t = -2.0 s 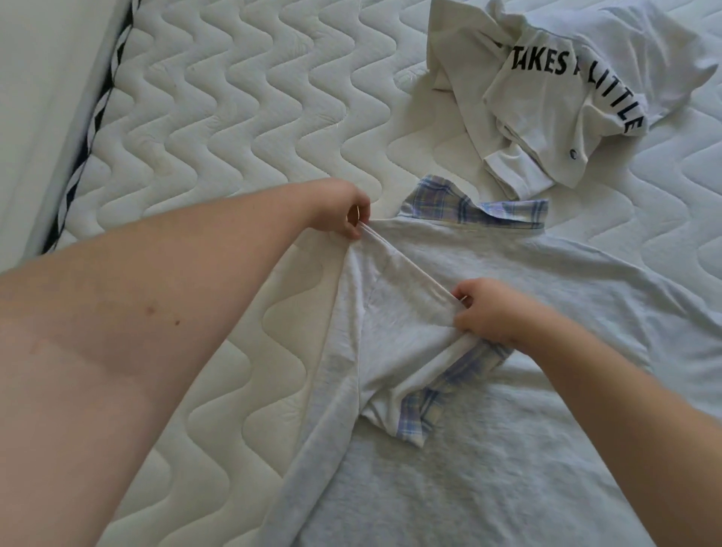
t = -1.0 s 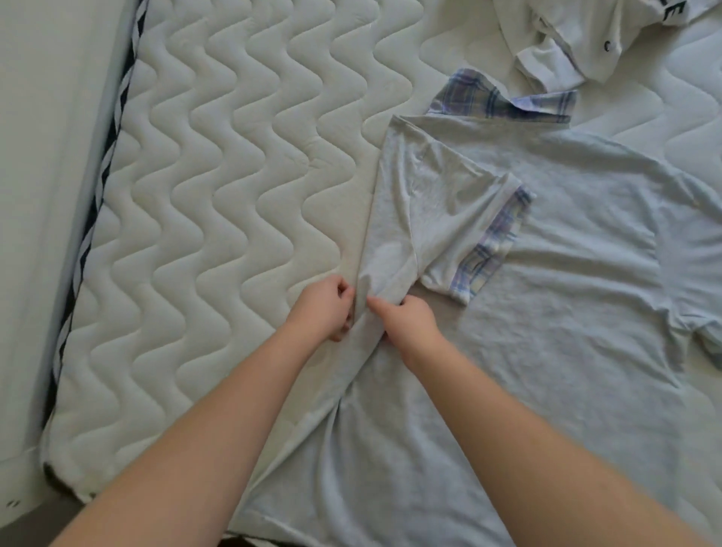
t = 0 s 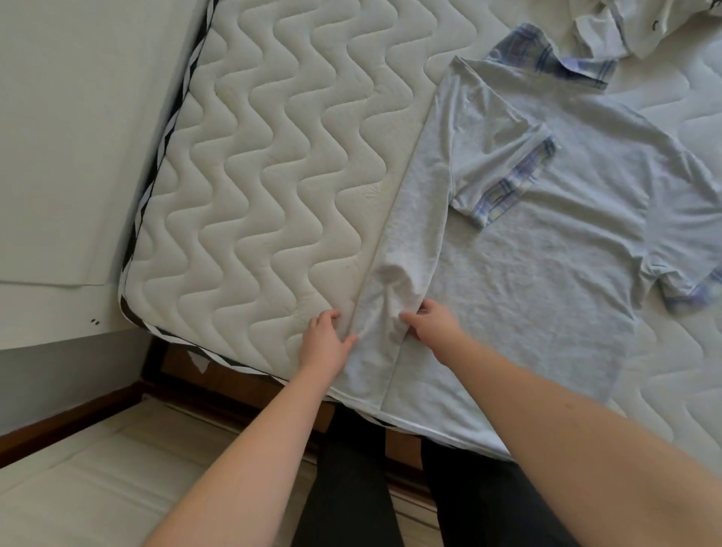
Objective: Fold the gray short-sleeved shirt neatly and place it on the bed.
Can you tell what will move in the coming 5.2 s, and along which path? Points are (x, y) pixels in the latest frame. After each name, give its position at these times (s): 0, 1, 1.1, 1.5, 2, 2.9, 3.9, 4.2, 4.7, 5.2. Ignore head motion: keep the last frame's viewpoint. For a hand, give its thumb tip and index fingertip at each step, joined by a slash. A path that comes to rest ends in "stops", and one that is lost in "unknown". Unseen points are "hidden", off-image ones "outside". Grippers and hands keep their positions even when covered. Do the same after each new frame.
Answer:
gray short-sleeved shirt with plaid collar and cuffs: (528, 248) (520, 251) (520, 253) (520, 255) (525, 244) (516, 269) (526, 257) (531, 251) (526, 259) (525, 254)
left hand: (355, 333)/(337, 319) (340, 393)/(335, 379) (345, 386)/(338, 378) (338, 390)/(331, 386) (384, 274)/(374, 267) (450, 210)/(451, 173) (506, 107)/(514, 91) (451, 97)/(441, 75) (456, 135)/(441, 139) (482, 98)/(481, 91)
right hand: (401, 312)/(400, 308) (384, 405)/(391, 409) (377, 404)/(385, 409) (375, 407)/(386, 420) (429, 256)/(432, 264) (515, 215)/(520, 219) (535, 180)/(541, 194) (492, 187)/(496, 180) (475, 229)/(474, 195) (479, 234)/(478, 211)

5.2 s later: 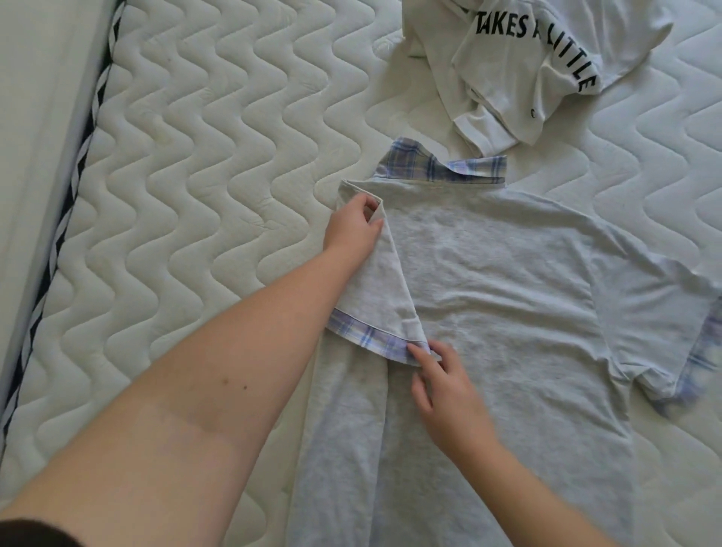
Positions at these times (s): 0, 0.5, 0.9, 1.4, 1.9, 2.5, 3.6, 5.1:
gray short-sleeved shirt with plaid collar and cuffs: (474, 389) (474, 388) (476, 389) (474, 386) (468, 390) (468, 390) (483, 379) (447, 388)
left hand: (380, 217)/(377, 209) (343, 279)/(339, 247) (357, 331)/(341, 293) (402, 248)/(388, 209) (405, 243)/(394, 205) (540, 259)/(542, 213) (553, 256)/(566, 218) (482, 268)/(483, 273)
right hand: (415, 376)/(407, 344) (388, 325)/(393, 285) (389, 347)/(405, 306) (390, 341)/(399, 299) (394, 356)/(403, 314) (560, 335)/(578, 300) (684, 315)/(704, 312) (499, 349)/(530, 298)

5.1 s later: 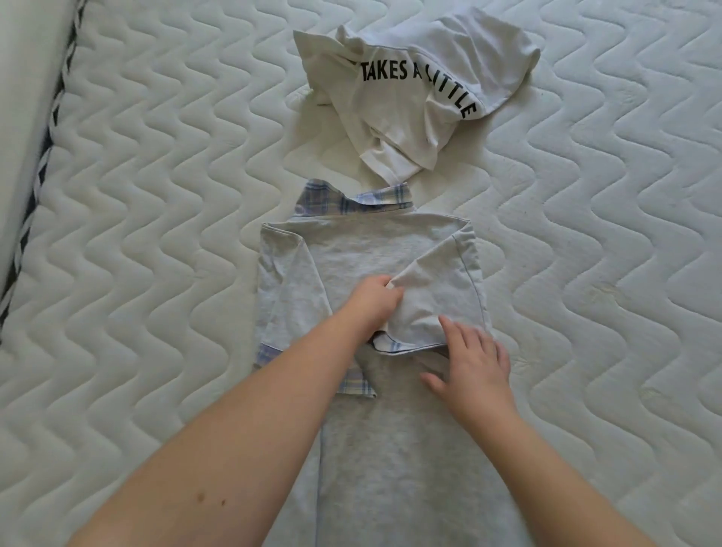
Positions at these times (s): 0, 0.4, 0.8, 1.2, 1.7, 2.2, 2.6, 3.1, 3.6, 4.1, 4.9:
gray short-sleeved shirt with plaid collar and cuffs: (378, 412) (377, 407) (379, 403) (379, 402) (375, 400) (372, 399) (369, 400) (356, 401) (358, 402) stops
left hand: (398, 289)/(404, 293) (395, 279)/(390, 282) (449, 238)/(443, 233) (461, 231)/(450, 227) (416, 242)/(406, 245) (396, 255)/(390, 249) (393, 237)/(390, 238) (366, 250)/(358, 253) (378, 267)/(359, 251) (450, 229)/(439, 220) (417, 397)/(413, 416)
right hand: (420, 366)/(444, 312) (426, 359)/(419, 341) (426, 353)/(417, 339) (427, 354)/(421, 333) (424, 337)/(421, 345) (400, 361)/(403, 361) (393, 333)/(400, 345) (376, 345)/(375, 349) (389, 403)/(402, 367) (408, 417)/(425, 376) (443, 499)/(460, 451)

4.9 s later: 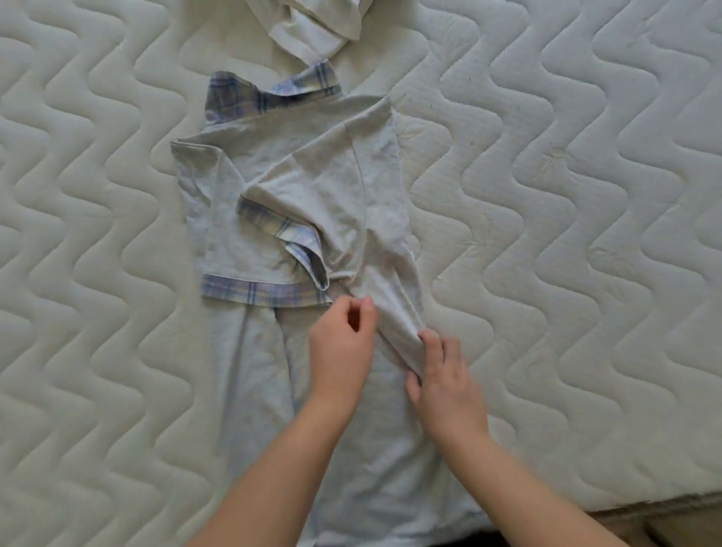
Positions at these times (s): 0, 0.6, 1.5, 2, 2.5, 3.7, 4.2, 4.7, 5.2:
left hand: (369, 296)/(368, 314) (429, 386)/(415, 373) (412, 503)/(402, 497) (406, 526)/(390, 522) outside/(398, 542) (371, 288)/(365, 286) (345, 285)/(328, 286) (282, 198)/(247, 207) (263, 167)/(247, 167)
right hand: (410, 382)/(421, 340) (441, 480)/(454, 449) (440, 473)/(456, 480) (449, 514)/(451, 501) (465, 546)/(466, 532) (404, 300)/(418, 289) (409, 260)/(417, 255) (366, 227)/(360, 194) (335, 236)/(334, 199)

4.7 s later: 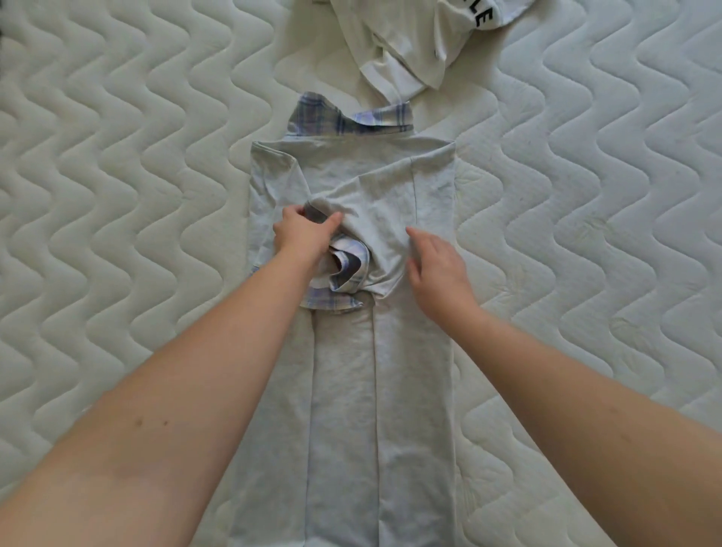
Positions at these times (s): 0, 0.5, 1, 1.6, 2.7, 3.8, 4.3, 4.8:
gray short-sleeved shirt with plaid collar and cuffs: (347, 325) (348, 322) (347, 322) (347, 317) (348, 315) stops
left hand: (341, 213)/(305, 213) (336, 184)/(322, 181) (328, 229)/(327, 222) (371, 281)/(356, 237) (367, 250)/(367, 250) (438, 160)/(426, 149) (449, 142)/(439, 143) (429, 147)/(414, 152)
right hand: (414, 255)/(413, 224) (384, 257)/(389, 224) (390, 220)/(393, 198) (387, 190)/(403, 190) (408, 188)/(419, 186) (408, 232)/(419, 239) (413, 233)/(426, 250) (416, 247)/(427, 258)

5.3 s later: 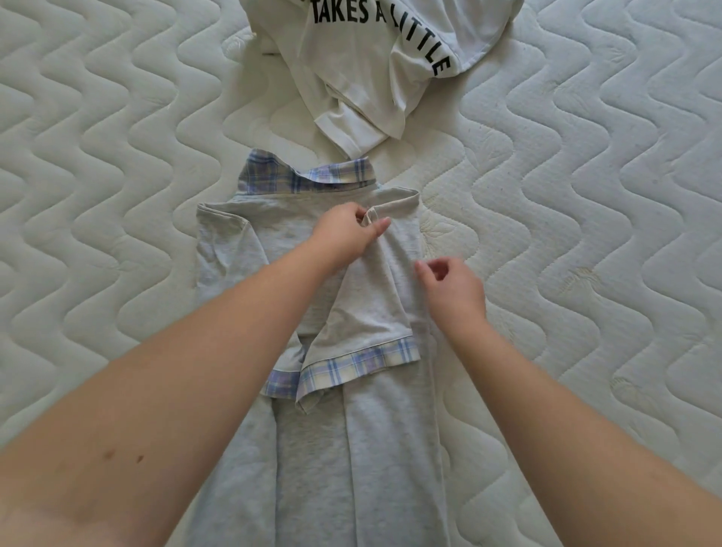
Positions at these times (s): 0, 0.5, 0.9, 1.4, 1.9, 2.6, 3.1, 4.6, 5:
left hand: (386, 218)/(368, 219) (381, 230)/(365, 233) (375, 212)/(361, 227) (323, 196)/(319, 209) (238, 200)/(229, 203) (215, 169)/(216, 172) (328, 360)/(308, 346) outside outside
right hand: (416, 257)/(422, 267) (402, 196)/(417, 198) (419, 188)/(427, 195) (405, 191)/(414, 202) (406, 197)/(408, 205) (382, 186)/(391, 192) (373, 322)/(401, 306) outside outside

